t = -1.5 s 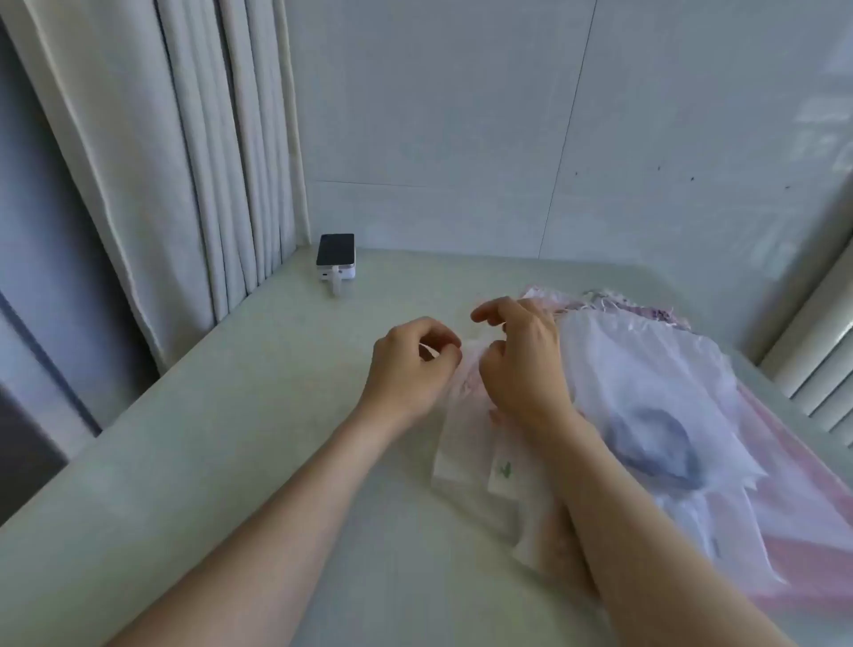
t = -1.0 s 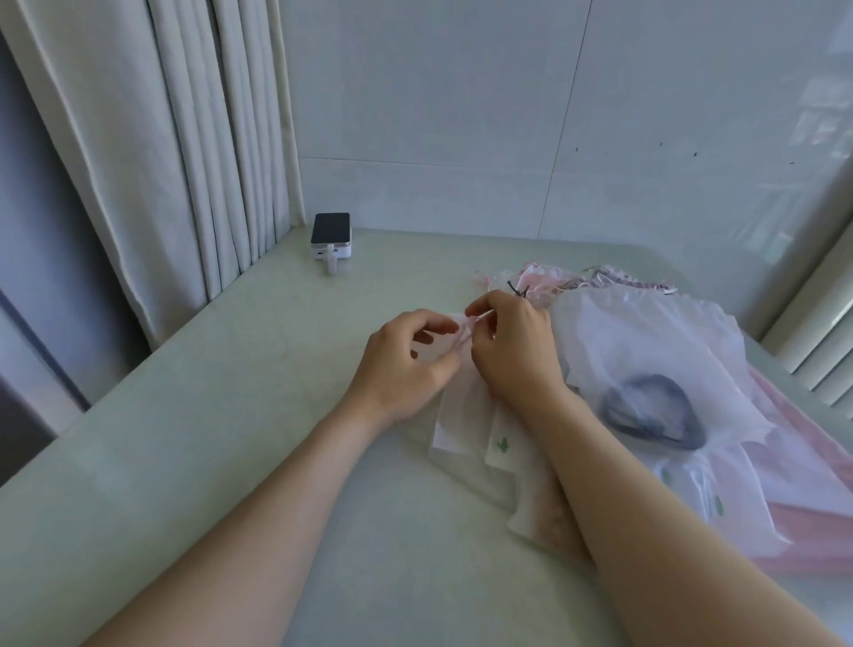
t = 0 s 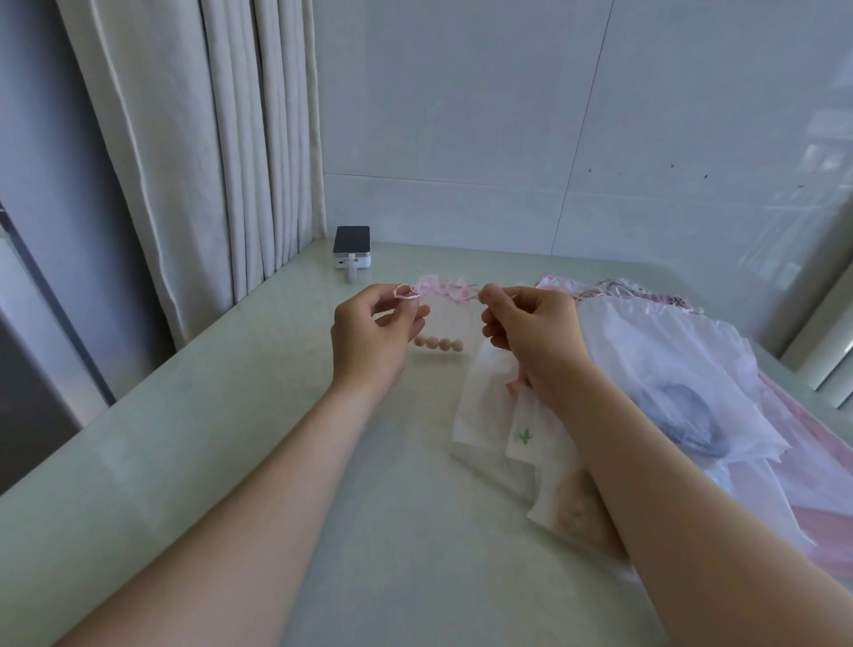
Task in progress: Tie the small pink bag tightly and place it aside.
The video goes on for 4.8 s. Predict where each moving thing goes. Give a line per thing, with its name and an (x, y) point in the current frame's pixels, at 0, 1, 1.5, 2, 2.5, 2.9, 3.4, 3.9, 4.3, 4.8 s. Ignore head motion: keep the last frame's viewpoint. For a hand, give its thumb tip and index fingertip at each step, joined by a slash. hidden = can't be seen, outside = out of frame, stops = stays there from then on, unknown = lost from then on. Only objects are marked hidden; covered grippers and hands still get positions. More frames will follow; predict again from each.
small pink mesh bag with beads: (441, 320) (431, 334) (437, 345) (432, 349) (433, 349) (429, 346) (425, 346) (439, 367) (436, 374) (437, 374)
left hand: (409, 299)/(414, 299) (368, 288)/(375, 287) (383, 295)/(397, 295) (396, 284)/(392, 305) (391, 305)/(400, 309) (386, 290)/(405, 286) (389, 286)/(415, 276) (424, 298)/(445, 279) (438, 315)/(440, 270) (443, 327)/(451, 341)
right hand: (491, 291)/(484, 308) (513, 297)/(512, 284) (490, 298)/(478, 305) (464, 312)/(499, 339) (485, 301)/(509, 335) (474, 290)/(470, 312) (476, 299)/(456, 300) (489, 316)/(459, 291) (453, 295)/(445, 312) (499, 309)/(476, 296)

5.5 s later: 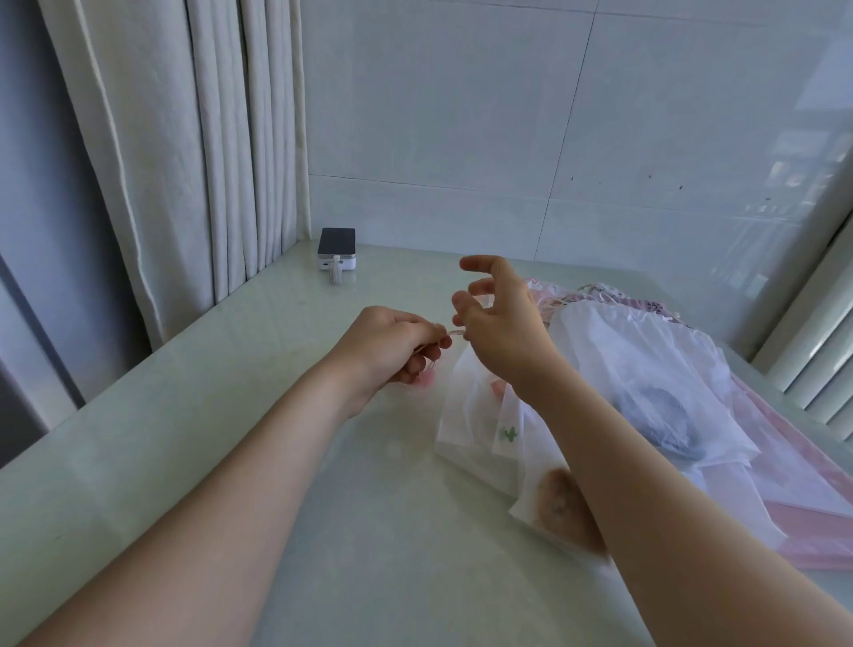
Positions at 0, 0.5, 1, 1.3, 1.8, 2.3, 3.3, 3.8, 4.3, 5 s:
small pink mesh bag with beads: (420, 378) (421, 361) (418, 350) (421, 345) (434, 342) (431, 339) (424, 343) (424, 360) (420, 345) (428, 362)
left hand: (438, 331)/(446, 350) (435, 326)/(441, 334) (422, 334)/(411, 296) (415, 313)/(423, 305) (390, 293)/(401, 311) (387, 300)/(392, 306) (399, 323)/(410, 345) (418, 327)/(417, 347) (394, 324)/(379, 338) (406, 319)/(408, 330)
right hand: (459, 290)/(459, 264) (433, 326)/(430, 315) (450, 320)/(442, 329) (430, 309)/(426, 321) (448, 288)/(446, 305) (485, 296)/(472, 317) (443, 325)/(434, 336) (438, 341)/(427, 356) (452, 334)/(448, 345) (454, 323)/(436, 330)

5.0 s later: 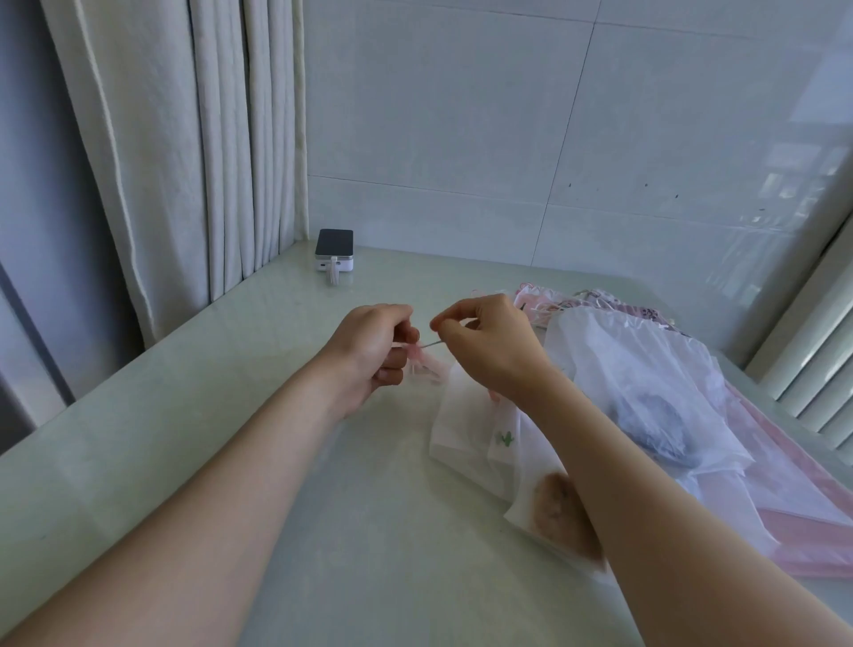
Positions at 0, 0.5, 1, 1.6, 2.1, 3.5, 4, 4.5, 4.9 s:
small pink mesh bag with beads: (424, 364) (430, 368) (449, 370) (439, 375) hidden (443, 375) (447, 360) stops
left hand: (403, 321)/(405, 332) (418, 312)/(422, 342) (458, 325)/(452, 348) (441, 342)/(446, 357) (468, 364)/(467, 376) (453, 354)/(459, 359) (453, 337)/(440, 331) (466, 333)/(460, 319) (459, 325)/(461, 322)
right hand: (451, 326)/(433, 332) (427, 324)/(427, 337) (472, 326)/(464, 341) (488, 329)/(468, 318) (481, 315)/(473, 311) (470, 352)/(449, 349) (458, 353)/(453, 354) (466, 335)/(456, 329) (466, 341)/(454, 336)

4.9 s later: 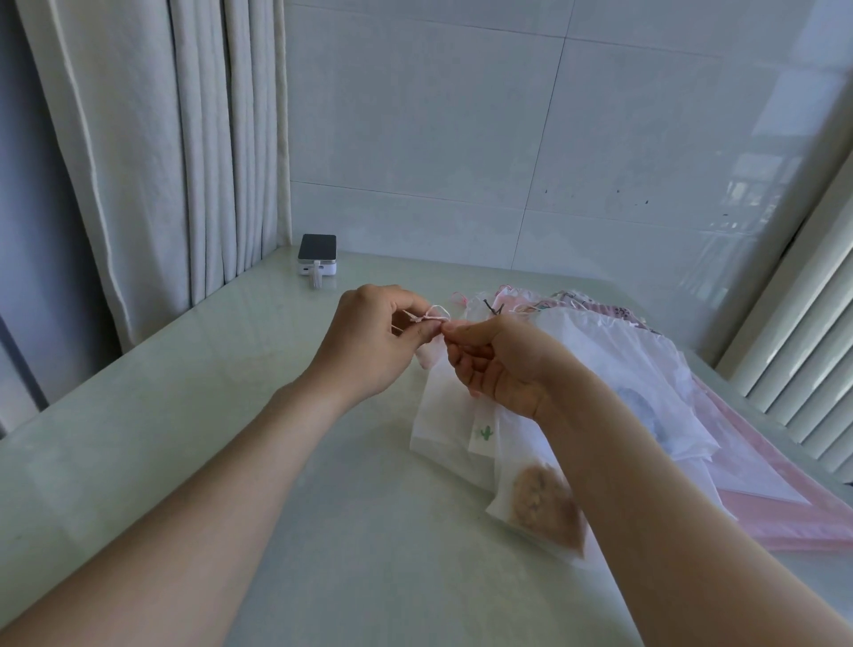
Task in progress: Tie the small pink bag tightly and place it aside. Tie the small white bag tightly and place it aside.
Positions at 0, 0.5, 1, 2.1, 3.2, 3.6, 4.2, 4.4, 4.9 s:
small pink mesh bag with beads: (431, 352) (422, 349) (416, 351) (421, 338) (278, 313) (267, 300) (268, 319) stops
small white drawstring bag with dark cable: (640, 411) (640, 411) (640, 411) (640, 411) (640, 411) (640, 411) (640, 411) (635, 417) (478, 313)
left hand: (437, 323)/(439, 320) (392, 314)/(395, 342) (409, 291)/(387, 334) (411, 334)/(417, 307) (274, 331)/(274, 304) (298, 339)/(303, 310) (443, 351)/(462, 343) (476, 369)/(485, 362) (424, 316)/(386, 267)
right hand: (445, 338)/(433, 333) (443, 331)/(440, 332) (432, 336)/(436, 331) (469, 317)/(457, 291) (370, 349)/(356, 335) (379, 341)/(363, 326) (527, 343)/(549, 324) (546, 366)/(558, 340) (509, 313)/(485, 285)

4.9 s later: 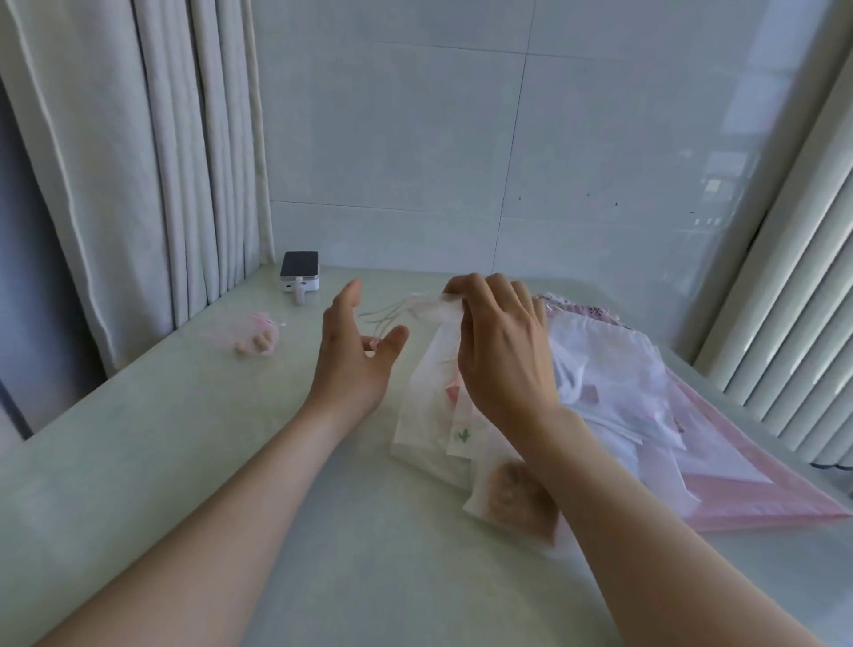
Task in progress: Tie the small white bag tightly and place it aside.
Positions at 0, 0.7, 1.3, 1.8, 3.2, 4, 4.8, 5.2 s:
small white drawstring bag with dark cable: (450, 320) (414, 358) (408, 348) (403, 331) (405, 338) (403, 345) (404, 343) (425, 335)
left hand: (400, 326)/(362, 280) (359, 346)/(378, 327) (371, 323)/(358, 336) (346, 334)/(357, 330) (346, 329)/(342, 342) (342, 334)/(337, 351) (364, 317)/(379, 309) (389, 356)/(411, 364)
right hand: (480, 318)/(456, 293) (469, 342)/(455, 319) (449, 337)/(436, 326) (458, 323)/(455, 309) (452, 340)/(454, 350) (461, 350)/(461, 334) (452, 315)/(433, 309) (425, 366)/(416, 377)

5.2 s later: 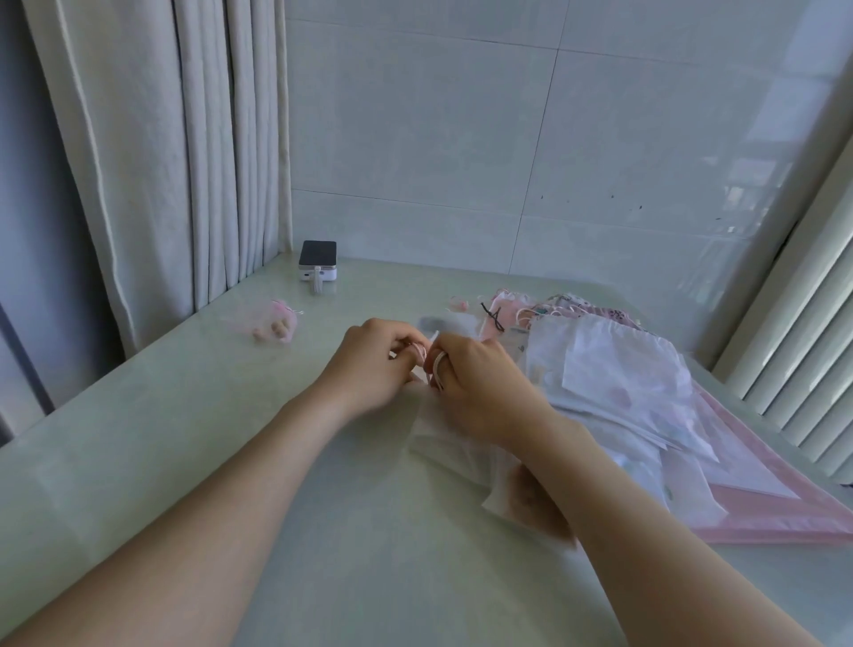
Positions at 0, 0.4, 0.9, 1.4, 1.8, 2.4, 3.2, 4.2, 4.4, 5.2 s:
small white drawstring bag with dark cable: (445, 330) (450, 330) (440, 342) (443, 347) (449, 340) (452, 342) (440, 350) (428, 339) (426, 345) (428, 338)
left hand: (409, 348)/(430, 357) (426, 347)/(425, 336) (409, 333)/(415, 302) (424, 358)/(465, 303) (449, 353)/(441, 318) (451, 370)/(452, 393) (429, 350)/(434, 359) (414, 310)/(416, 347) (400, 272)/(403, 312) (445, 361)/(409, 379)
right hand: (446, 361)/(435, 371) (471, 379)/(426, 373) (472, 322)/(477, 279) (441, 330)/(440, 361) (475, 320)/(470, 333) (497, 320)/(467, 305) (439, 352)/(432, 348) (465, 325)/(461, 345) (459, 331)/(451, 345) (473, 333)/(459, 324)

